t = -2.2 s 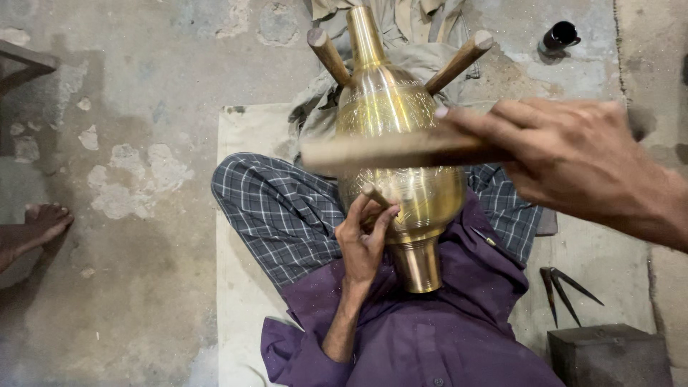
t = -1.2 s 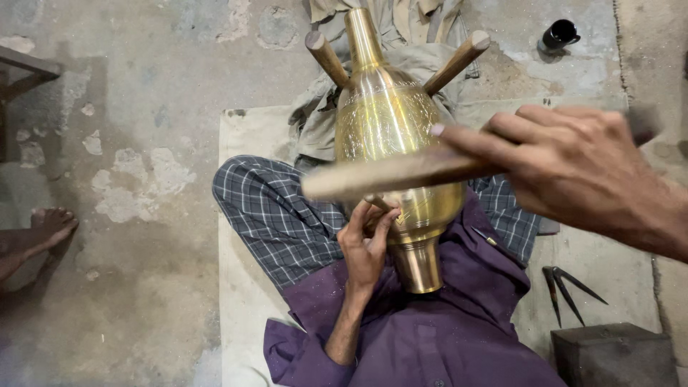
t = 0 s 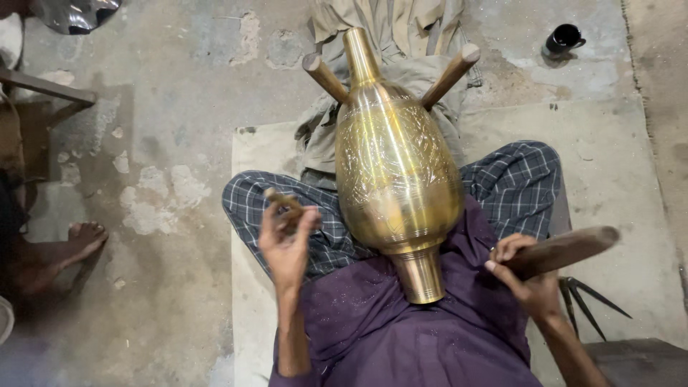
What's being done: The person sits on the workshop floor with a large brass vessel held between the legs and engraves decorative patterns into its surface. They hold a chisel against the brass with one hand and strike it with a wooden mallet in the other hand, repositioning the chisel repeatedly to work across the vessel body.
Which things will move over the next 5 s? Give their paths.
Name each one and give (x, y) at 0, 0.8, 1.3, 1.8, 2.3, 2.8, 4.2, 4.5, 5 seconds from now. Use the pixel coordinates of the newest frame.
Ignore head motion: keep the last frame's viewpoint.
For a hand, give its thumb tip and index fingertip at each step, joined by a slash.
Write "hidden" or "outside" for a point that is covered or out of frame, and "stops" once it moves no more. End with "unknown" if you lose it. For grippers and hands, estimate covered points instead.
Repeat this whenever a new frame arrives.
wooden mallet stick: (554, 254) (486, 207) (515, 176) (525, 148) (524, 161) (526, 169) (536, 180) (536, 176) (531, 185)
small engraving chisel: (286, 202) (413, 164) (421, 164) (422, 165) (428, 169) (427, 169) (431, 176) (431, 176) (437, 179)
left hand: (307, 212)/(290, 195) (413, 185)/(411, 149) (415, 186)/(421, 151) (415, 186)/(423, 151) (419, 188)/(428, 152) (416, 189)/(429, 156) (417, 197)/(432, 162) (418, 197)/(431, 164) (423, 201)/(437, 166)
right hand: (481, 259)/(500, 246) (459, 246)/(464, 229) (503, 216)/(523, 167) (532, 194)/(539, 138) (541, 208)/(546, 150) (535, 210)/(541, 151) (527, 222)/(547, 159) (540, 223)/(560, 160) (526, 225)/(546, 164)

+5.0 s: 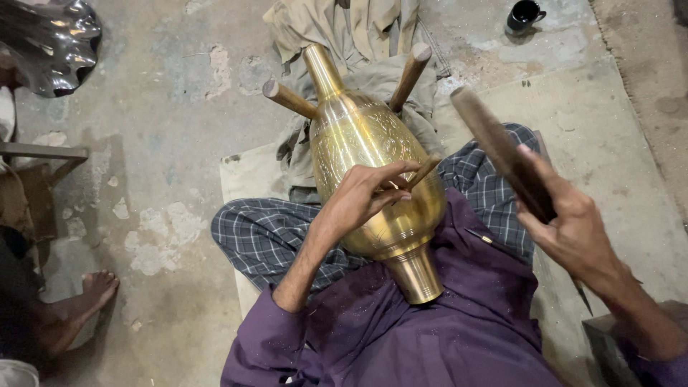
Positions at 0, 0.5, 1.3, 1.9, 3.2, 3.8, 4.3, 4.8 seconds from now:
wooden mallet stick: (514, 167) (498, 185) (514, 181) (504, 190) (517, 196) (519, 197) (516, 202) (515, 210)
small engraving chisel: (419, 176) (421, 179) (423, 184) (419, 189) (420, 195) (421, 199) (420, 199) (410, 203)
left hand: (409, 200)/(418, 163) (409, 199)/(419, 165) (407, 203)/(422, 172) (403, 209)/(418, 178) (400, 214)/(419, 183) (393, 217)/(418, 187) (395, 217)/(415, 189) (395, 218)/(408, 193)
right hand: (517, 207)/(524, 144) (520, 221)/(511, 167) (512, 217)/(531, 160) (527, 222)/(522, 171) (525, 224)/(527, 179) (530, 229)/(541, 177) (530, 238)/(530, 182) (537, 231)/(517, 191)

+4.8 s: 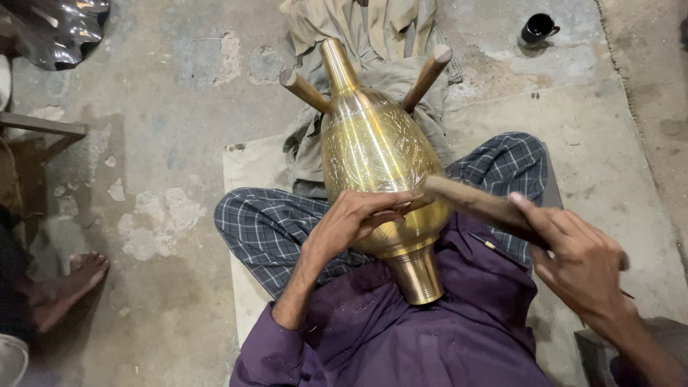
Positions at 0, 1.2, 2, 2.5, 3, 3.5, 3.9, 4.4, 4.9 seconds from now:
wooden mallet stick: (516, 219) (524, 211) (510, 204) (513, 190) (497, 187) (521, 156) (528, 123) (529, 120) (514, 130)
small engraving chisel: (415, 204) (407, 209) (367, 198) (403, 160) (413, 164) (415, 168) (412, 166) (408, 167) (392, 171)
left hand: (398, 219)/(414, 195) (395, 223)/(406, 199) (372, 204)/(372, 185) (407, 185)/(400, 150) (409, 185)/(412, 151) (410, 189)/(414, 153) (408, 189)/(410, 155) (407, 188)/(404, 155) (396, 187)/(387, 158)
right hand: (536, 241)/(520, 200) (549, 225)/(514, 188) (532, 235)/(521, 184) (516, 235)/(528, 182) (506, 220)/(509, 175) (546, 192)/(535, 144) (541, 169)/(543, 109) (550, 169)/(543, 106) (534, 162)/(514, 124)

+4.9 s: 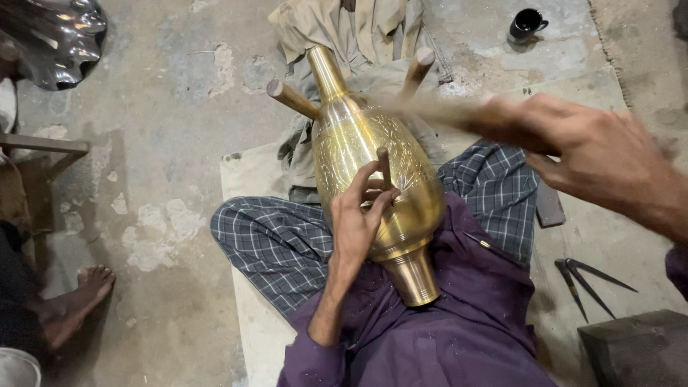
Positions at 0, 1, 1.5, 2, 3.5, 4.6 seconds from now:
wooden mallet stick: (505, 127) (498, 165) (492, 168) (508, 167) (503, 145) (525, 128)
small engraving chisel: (386, 173) (365, 222) (364, 227) (365, 222) (371, 190) (398, 171)
left hand: (391, 189)/(380, 161) (381, 211)/(364, 200) (383, 216)/(366, 202) (381, 209)/(357, 196) (389, 194)/(376, 187) (397, 190)/(392, 157)
right hand: (527, 158)/(504, 122) (503, 166)/(436, 158) (484, 180)/(429, 166) (509, 170)/(450, 161) (489, 155)/(448, 123) (545, 154)/(522, 100)

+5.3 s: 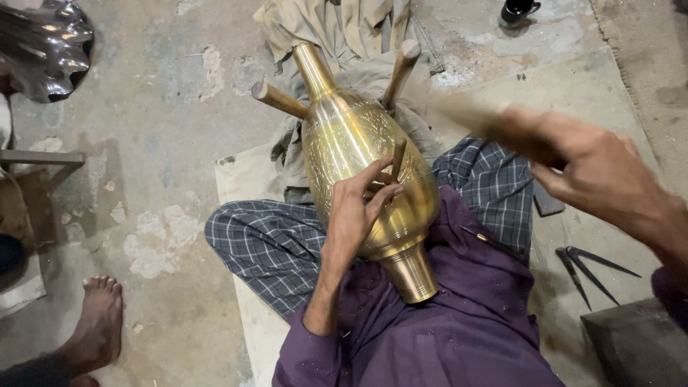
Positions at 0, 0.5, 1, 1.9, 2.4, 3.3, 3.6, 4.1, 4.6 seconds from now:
wooden mallet stick: (521, 140) (522, 166) (508, 171) (520, 136) (520, 164) (460, 127) (498, 141) (503, 175) (512, 177)
small engraving chisel: (397, 164) (417, 172) (395, 162) (399, 165) (371, 182) (377, 179) (394, 173) (422, 180) (420, 181)
left hand: (395, 188)/(392, 157) (407, 197)/(414, 161) (397, 187)/(394, 150) (398, 189)/(397, 152) (384, 194)/(359, 162) (388, 196)/(371, 169) (391, 196)/(387, 164) (404, 205)/(418, 168) (406, 205)/(413, 168)
right hand: (530, 163)/(511, 115) (530, 195)/(517, 145) (522, 205)/(512, 152) (540, 167)/(529, 112) (530, 192)/(506, 142) (504, 150)/(456, 102) (514, 167)/(481, 122) (530, 207)/(521, 159) (530, 199)/(528, 151)

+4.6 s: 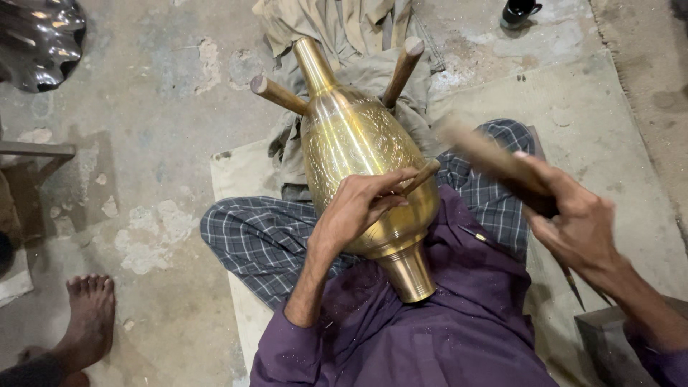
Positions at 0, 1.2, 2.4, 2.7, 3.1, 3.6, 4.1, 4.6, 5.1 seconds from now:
wooden mallet stick: (511, 177) (496, 157) (560, 152) (565, 149) (544, 156) (540, 152) (542, 155) (529, 154) (536, 158)
small engraving chisel: (419, 180) (384, 171) hidden hidden hidden (240, 194) (105, 248) (161, 2) (349, 166)
left hand: (404, 204)/(413, 167) (386, 191)/(380, 158) outside unknown
right hand: (528, 200)/(527, 152) (520, 196)/(505, 141) (487, 171)/(498, 160) (487, 170)/(497, 159) (480, 176)/(488, 164) (477, 173)/(484, 162) (478, 177)/(484, 166) (476, 175)/(482, 163) (472, 178)/(478, 168)

